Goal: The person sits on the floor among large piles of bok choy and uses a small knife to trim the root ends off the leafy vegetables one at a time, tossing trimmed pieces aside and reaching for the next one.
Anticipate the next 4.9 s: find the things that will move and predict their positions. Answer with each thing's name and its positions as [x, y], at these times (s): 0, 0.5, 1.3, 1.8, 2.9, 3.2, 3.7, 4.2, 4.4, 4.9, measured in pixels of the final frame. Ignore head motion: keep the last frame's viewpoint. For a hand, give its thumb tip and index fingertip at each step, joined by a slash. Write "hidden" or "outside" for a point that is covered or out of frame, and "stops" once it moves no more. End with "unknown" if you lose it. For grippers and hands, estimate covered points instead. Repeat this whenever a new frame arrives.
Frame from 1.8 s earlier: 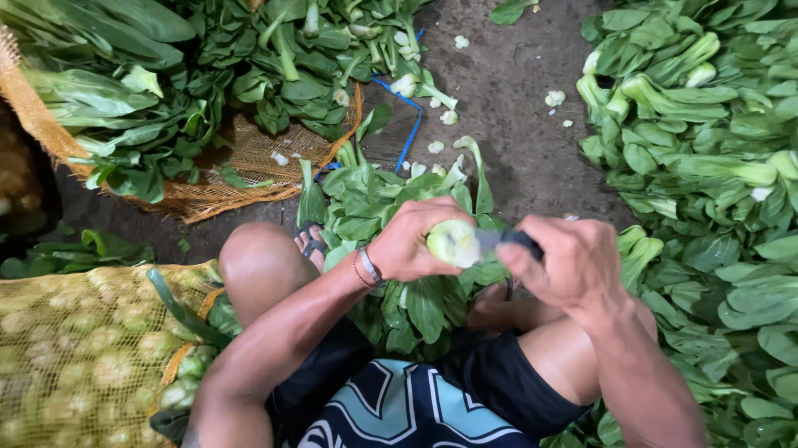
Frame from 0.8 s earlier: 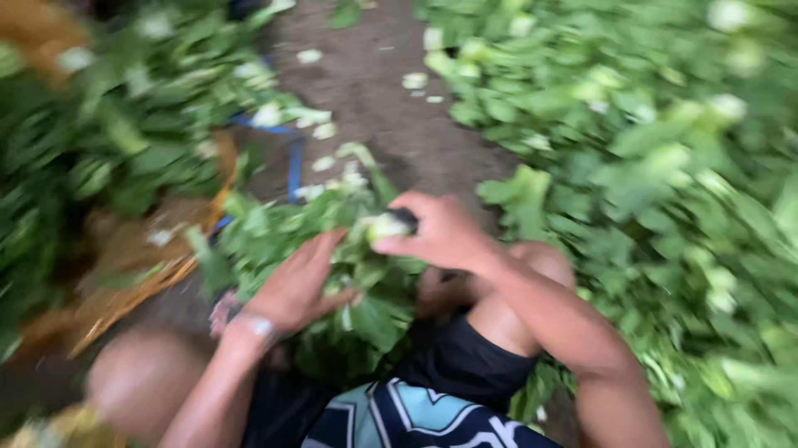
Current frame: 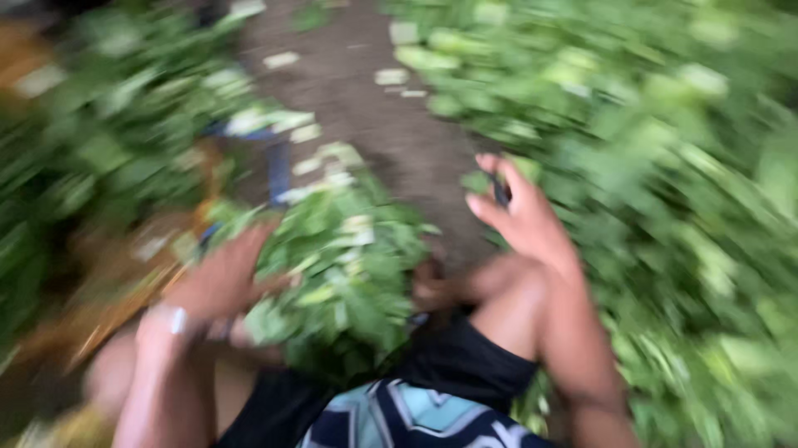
small black-handled knife: [499, 187] [449, 216] [448, 216] [418, 130] [405, 273] [407, 255] [418, 242] [379, 268] [386, 263] [423, 254]
bok choy head with long pale stalks: hidden hidden hidden [162, 128] [363, 297] [383, 291] [357, 271] [364, 281] stops
bok choy head with plump base: hidden hidden hidden [200, 180] [298, 297] stops
left hand: [292, 279]/[272, 215] [72, 269]/[47, 282] [66, 237]/[62, 229] [148, 134]/[126, 133] [301, 325]/[242, 340] [389, 311]/[368, 258] [372, 293]/[343, 246] [375, 304]/[337, 263] [376, 305]/[345, 267] [386, 300]/[347, 264]
right hand: [482, 204]/[491, 165] [440, 227]/[434, 206] [435, 230]/[431, 212] [400, 170]/[400, 174] [380, 293]/[385, 265] [400, 295]/[390, 254] [399, 276]/[399, 249] [365, 304]/[382, 258] [366, 291]/[380, 258] [403, 265]/[411, 248]

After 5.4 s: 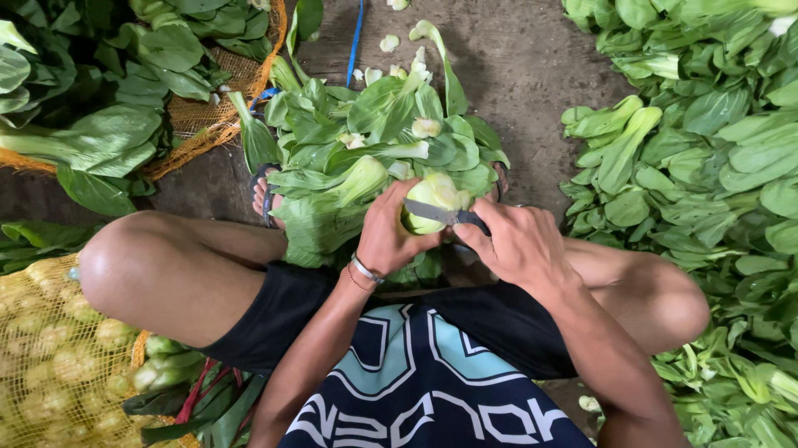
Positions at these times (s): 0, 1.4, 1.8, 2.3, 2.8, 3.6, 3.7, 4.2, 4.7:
small black-handled knife: [446, 217] [461, 210] [475, 202] [495, 190] [439, 210] [465, 212] [464, 211] [516, 176] [488, 204]
bok choy head with long pale stalks: [430, 204] [435, 213] [715, 113] hidden hidden hidden hidden hidden hidden
bok choy head with plump base: [349, 188] [349, 188] [359, 180] [366, 154] [415, 180] [416, 200] [415, 201] [420, 207] [426, 218]
left hand: [438, 238]/[421, 181] [436, 248]/[421, 190] [377, 202]/[346, 167] [386, 175]/[352, 140] [433, 220]/[407, 149] [435, 238]/[404, 170] [432, 238]/[404, 170] [432, 252]/[416, 180] [408, 226]/[431, 197]
right hand: [457, 225]/[478, 215] [425, 227]/[445, 196] [456, 195]/[459, 181] [468, 204]/[471, 188] [453, 218]/[477, 204] [455, 222]/[490, 205] [453, 222]/[488, 206] [498, 191]/[506, 173] [451, 235]/[459, 164]

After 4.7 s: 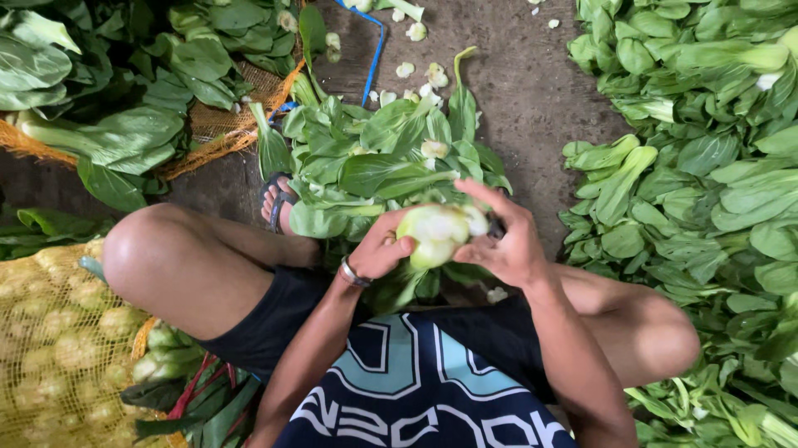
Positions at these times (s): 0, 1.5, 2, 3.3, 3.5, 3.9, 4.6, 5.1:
small black-handled knife: [494, 225] [487, 205] [498, 195] [468, 216] [459, 221] [451, 230] [462, 223] [512, 201]
bok choy head with plump base: [435, 234] [451, 202] [465, 203] [446, 187] [443, 194] [444, 200] [436, 210] [439, 225]
left hand: [415, 241]/[437, 216] [454, 228]/[445, 176] [442, 225]/[449, 189] [465, 220]/[435, 161] [459, 227]/[435, 171] [463, 235]/[436, 173] [459, 245]/[429, 183] [461, 254]/[434, 200]
right hand: [457, 252]/[467, 186] [444, 232]/[467, 174] [463, 236]/[469, 180] [465, 230]/[484, 212] [461, 231]/[489, 221] [455, 240]/[490, 226] [455, 239]/[493, 215] [485, 231]/[505, 198]

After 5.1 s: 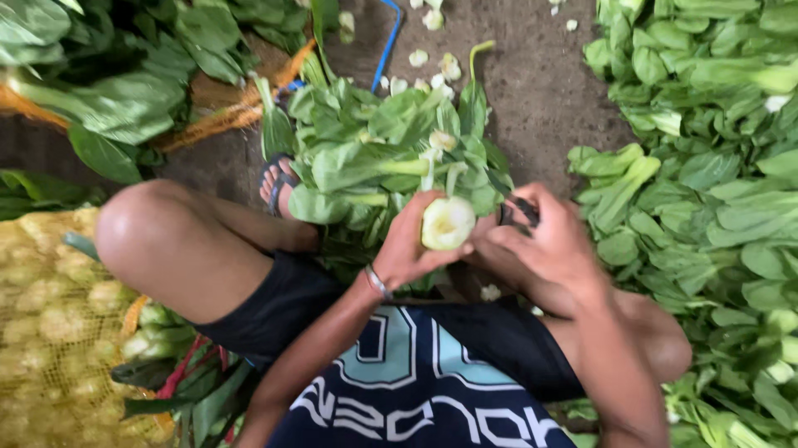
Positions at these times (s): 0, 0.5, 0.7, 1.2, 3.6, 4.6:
small black-handled knife: [520, 205] [498, 201] [510, 213] [468, 221] hidden [512, 151]
bok choy head with plump base: [446, 224] [465, 217] [474, 217] [442, 208] hidden hidden
bok choy head with brownish root: hidden hidden hidden hidden outside [441, 115]
left hand: [464, 254]/[442, 197] [433, 201]/[437, 193] [436, 206]/[391, 163] [437, 263]/[437, 225] outside [468, 159]/[438, 69]
right hand: [491, 233]/[513, 202] [454, 245]/[490, 170] [461, 250]/[510, 170] [434, 223]/[470, 199] [518, 7]/[506, 3] [471, 158]/[484, 115]

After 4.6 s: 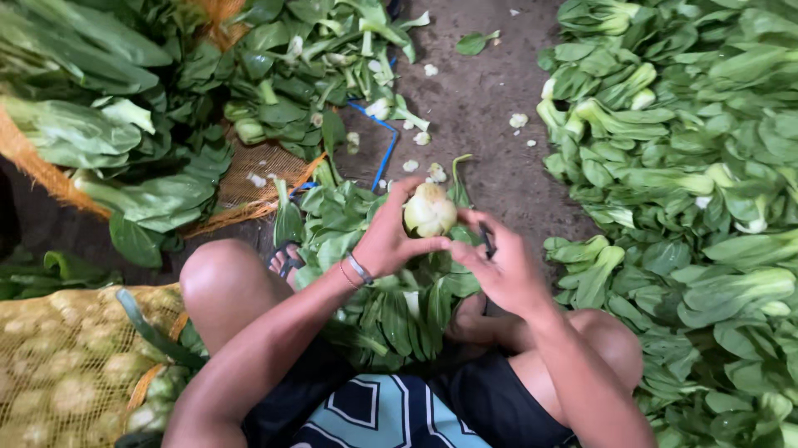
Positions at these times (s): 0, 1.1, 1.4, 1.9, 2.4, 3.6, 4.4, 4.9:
small black-handled knife: [485, 239] [451, 261] [483, 243] [474, 246] [482, 254] hidden hidden [567, 159]
bok choy head with brownish root: [429, 213] [428, 248] [428, 270] [437, 264] [422, 236] hidden hidden hidden
large leafy bok choy head: [77, 131] [77, 131] [77, 131] [77, 131] [77, 131] [77, 131] [92, 142] [348, 101]
left hand: [451, 246]/[425, 180] [436, 285]/[431, 219] [430, 305]/[432, 238] [435, 299]/[439, 242] [423, 268]/[414, 214] [183, 145]/[165, 140] [168, 163]/[169, 182] [376, 143]/[379, 123]
right hand: [453, 244]/[462, 213] [447, 268]/[481, 257] [475, 247]/[499, 247] [440, 292]/[453, 240] [435, 268]/[461, 219] [618, 263]/[611, 247] unknown

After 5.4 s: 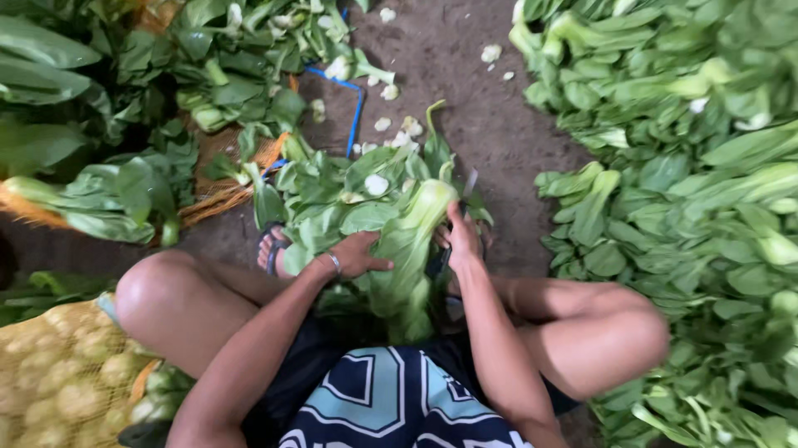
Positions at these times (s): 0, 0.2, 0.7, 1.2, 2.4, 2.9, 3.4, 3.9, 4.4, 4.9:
small black-handled knife: [459, 212] [442, 207] [422, 215] [424, 212] [402, 232] [422, 215] [401, 241] [399, 239] [412, 228] [407, 239]
large leafy bok choy head: [414, 236] [406, 228] [360, 191] [324, 194] [343, 207] [338, 209] [346, 213] [348, 220] [345, 219] [337, 217]
pale root-end slice: hidden hidden hidden hidden [395, 218] [486, 220] [476, 245] [471, 245] [479, 233] [477, 247]
left hand: [394, 269]/[387, 241] [379, 263]/[368, 201] [405, 231]/[376, 166] [370, 238]/[360, 185] [386, 255]/[378, 206] [386, 263]/[372, 200] [382, 265]/[378, 205] [385, 268]/[381, 208] [381, 266]/[382, 203] [375, 263]/[372, 199]
right hand: [452, 204]/[443, 203] [422, 238]/[420, 208] [385, 227]/[410, 192] [421, 224]/[425, 190] [406, 231]/[432, 218] [425, 224]/[435, 213] [404, 249]/[427, 229] [402, 247]/[432, 227] [418, 235]/[441, 219] [416, 247]/[427, 229]

